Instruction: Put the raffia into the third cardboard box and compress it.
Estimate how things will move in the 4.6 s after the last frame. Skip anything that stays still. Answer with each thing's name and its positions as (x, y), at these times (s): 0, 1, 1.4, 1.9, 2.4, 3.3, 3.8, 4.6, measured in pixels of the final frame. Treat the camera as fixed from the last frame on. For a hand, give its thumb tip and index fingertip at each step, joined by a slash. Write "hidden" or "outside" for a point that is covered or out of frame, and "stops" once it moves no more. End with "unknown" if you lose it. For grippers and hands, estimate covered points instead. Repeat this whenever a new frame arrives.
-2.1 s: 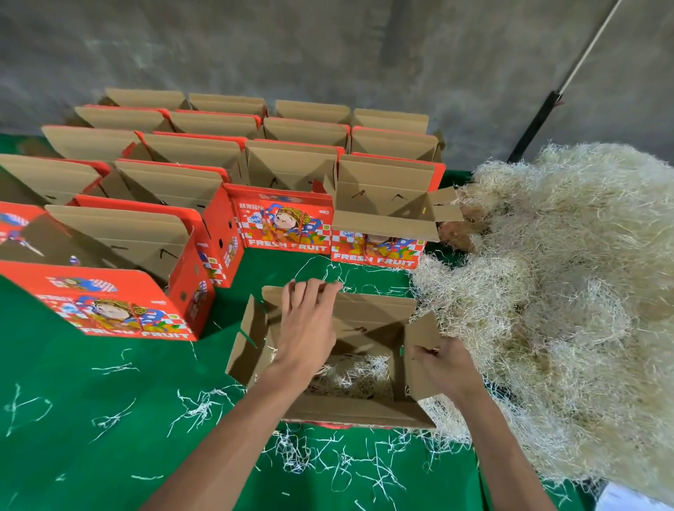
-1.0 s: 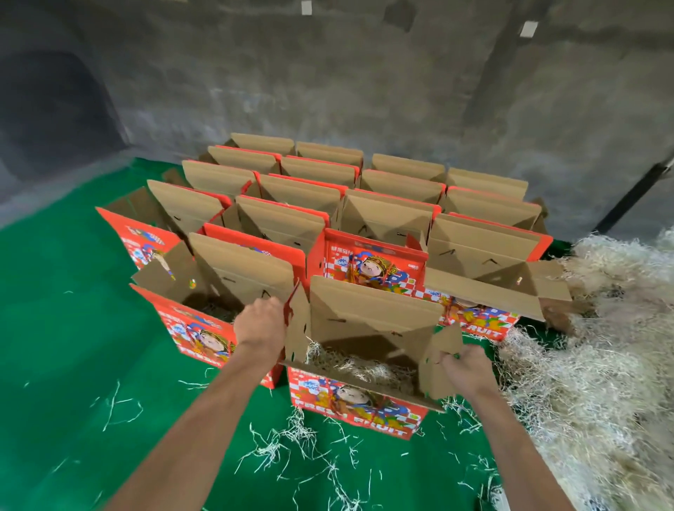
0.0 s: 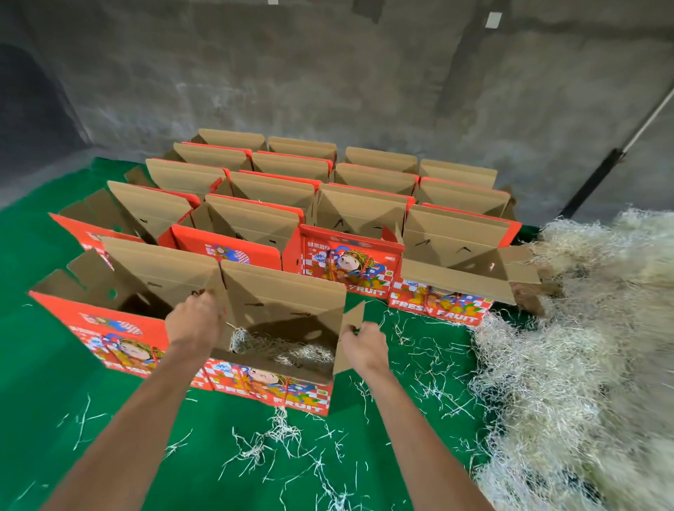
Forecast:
red fresh fruit cardboard box: (277, 342) (187, 324) stops
red fresh fruit cardboard box: (135, 313) (70, 285) (98, 279) stops
red fresh fruit cardboard box: (244, 236) (244, 236) (244, 236) (243, 248) (246, 252) (252, 261) (311, 277) (377, 375)
left hand: (212, 310)/(207, 307) (277, 285)/(276, 286) (298, 259)/(293, 243) (301, 255)/(298, 250) (310, 271)/(308, 265) (303, 273)/(298, 263) (364, 292)/(362, 276) (486, 401)/(477, 407)
right hand: (345, 327)/(346, 336) (272, 301)/(266, 307) (294, 284)/(288, 289) (330, 261)/(325, 264) (350, 275)/(349, 268) (320, 234)/(330, 228) (365, 256)/(359, 253) (441, 348)/(445, 343)

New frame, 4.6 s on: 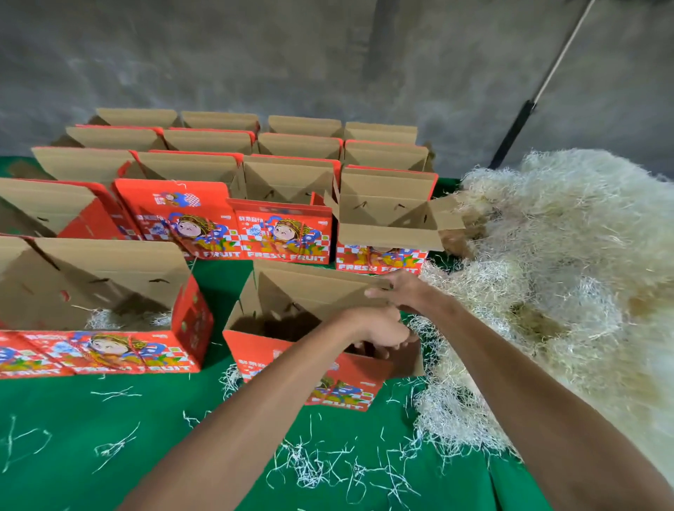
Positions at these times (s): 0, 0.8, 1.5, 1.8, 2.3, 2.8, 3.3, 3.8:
red fresh fruit cardboard box: (314, 332) (353, 384) (358, 380) (358, 384) (363, 371) stops
bunch of pale raffia: hidden hidden hidden hidden (484, 284) (475, 284) (459, 254) (391, 182)
left hand: (404, 331)/(400, 339) (452, 364)/(448, 376) (443, 360)/(443, 369) (446, 362)/(446, 371) (486, 291)/(487, 299) (464, 280)/(466, 282) (435, 269)/(434, 265) (352, 210)/(351, 222)
right hand: (367, 296)/(373, 292) (432, 310)/(427, 334) (440, 388)/(444, 368) (454, 338)/(459, 347) (478, 286)/(492, 273) (488, 284)/(489, 258) (460, 237)/(468, 214) (414, 126)/(427, 120)

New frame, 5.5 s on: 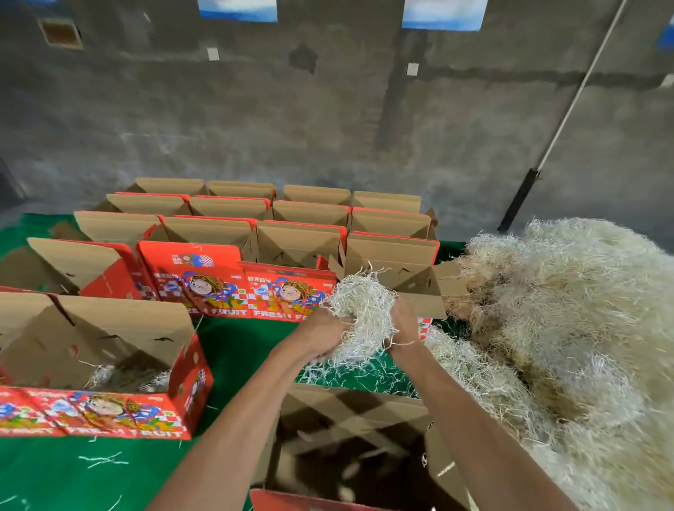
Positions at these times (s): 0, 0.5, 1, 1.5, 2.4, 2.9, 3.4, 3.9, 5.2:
bunch of pale raffia: (360, 316) (322, 319) (348, 311) (348, 313) (344, 333) (351, 334) (360, 332) (354, 338) (363, 322)
left hand: (346, 325)/(334, 319) (331, 316)/(306, 323) (358, 311)/(349, 307) (300, 294)/(315, 297) (270, 295)/(290, 307) (233, 302)/(245, 318) (342, 304)/(344, 312) (334, 308)/(352, 313) (286, 287)/(298, 293)
right hand: (392, 315)/(388, 322) (445, 303)/(451, 299) (367, 293)/(383, 307) (385, 292)/(396, 291) (422, 289)/(402, 320) (465, 321)/(459, 298) (393, 299)/(375, 327) (366, 310)/(363, 315) (451, 277)/(409, 287)

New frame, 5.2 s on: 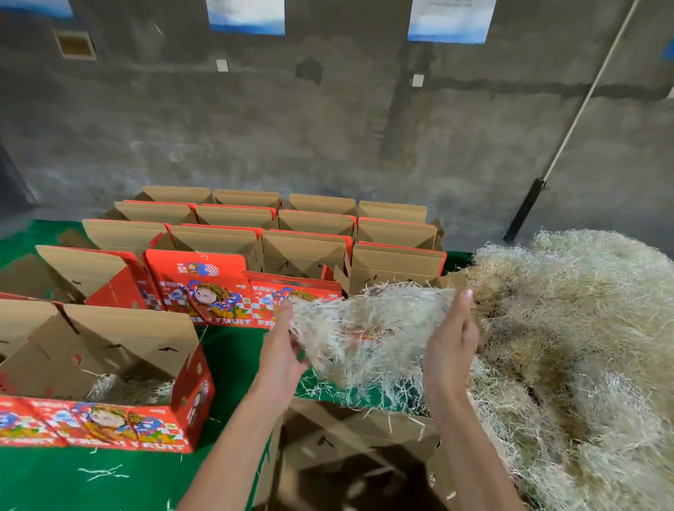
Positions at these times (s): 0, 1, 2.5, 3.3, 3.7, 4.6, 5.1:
bunch of pale raffia: (371, 337) (360, 349) (361, 347) (364, 338) (364, 347) (377, 323) (365, 359)
left hand: (292, 300)/(304, 305) (326, 309)/(323, 321) (320, 310)/(324, 327) (304, 300)/(303, 306) (278, 302)/(283, 309) (301, 315)/(319, 324) (359, 324)/(342, 329)
right hand: (462, 293)/(418, 302) (391, 301)/(387, 338) (398, 302)/(390, 334) (420, 288)/(411, 313) (435, 292)/(428, 320) (435, 246)/(410, 266) (381, 284)/(380, 297)

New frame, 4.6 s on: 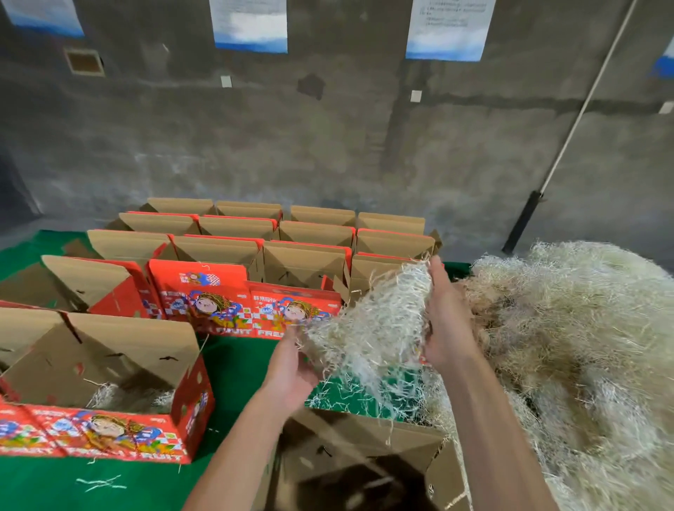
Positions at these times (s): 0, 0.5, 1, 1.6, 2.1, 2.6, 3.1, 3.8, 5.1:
bunch of pale raffia: (375, 332) (363, 367) (378, 341) (365, 347) (359, 352) (368, 343) (368, 357) (361, 402) (375, 473)
left hand: (301, 324)/(319, 333) (357, 332)/(341, 337) (350, 318)/(363, 317) (344, 307)/(341, 317) (341, 311)/(328, 318) (362, 311)/(347, 322) (320, 309)/(325, 344) (298, 340)/(292, 380) (370, 400)/(352, 444)
right hand: (429, 257)/(406, 276) (378, 293)/(378, 306) (398, 315)/(391, 348) (390, 299)/(386, 340) (385, 314)/(376, 347) (390, 318)/(378, 340) (420, 309)/(414, 341) (419, 343)/(421, 380) (396, 381)/(409, 438)

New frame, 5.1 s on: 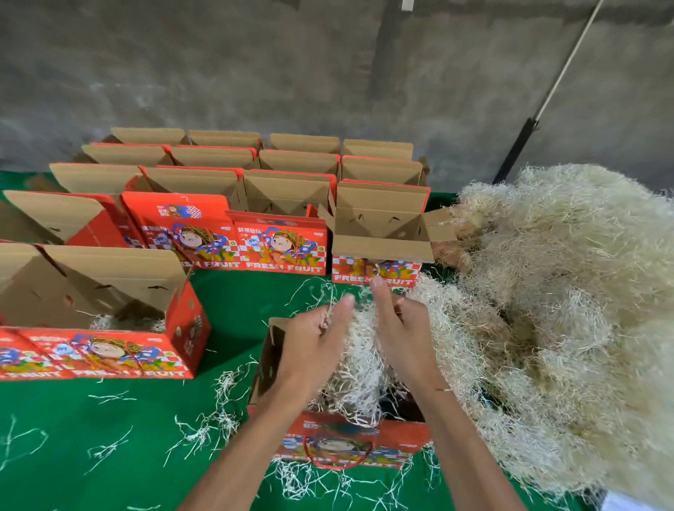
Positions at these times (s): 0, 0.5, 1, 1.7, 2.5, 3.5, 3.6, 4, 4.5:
bunch of pale raffia: (356, 360) (352, 356) (333, 345) (356, 353) (348, 343) (339, 350) (342, 355) (336, 368) (335, 419)
left hand: (351, 300)/(335, 340) (301, 285)/(296, 329) (288, 276)/(304, 293) (364, 303)/(332, 300) (315, 285)/(294, 296) (318, 302)/(296, 314) (317, 308)/(288, 313) (300, 326)/(286, 340) (297, 379)/(303, 366)
right hand: (376, 283)/(387, 331) (412, 279)/(412, 329) (364, 303)/(342, 309) (383, 287)/(380, 317) (413, 282)/(412, 324) (376, 308)/(377, 354) (383, 312)/(390, 359) (392, 329)/(394, 376) (377, 374)/(372, 370)

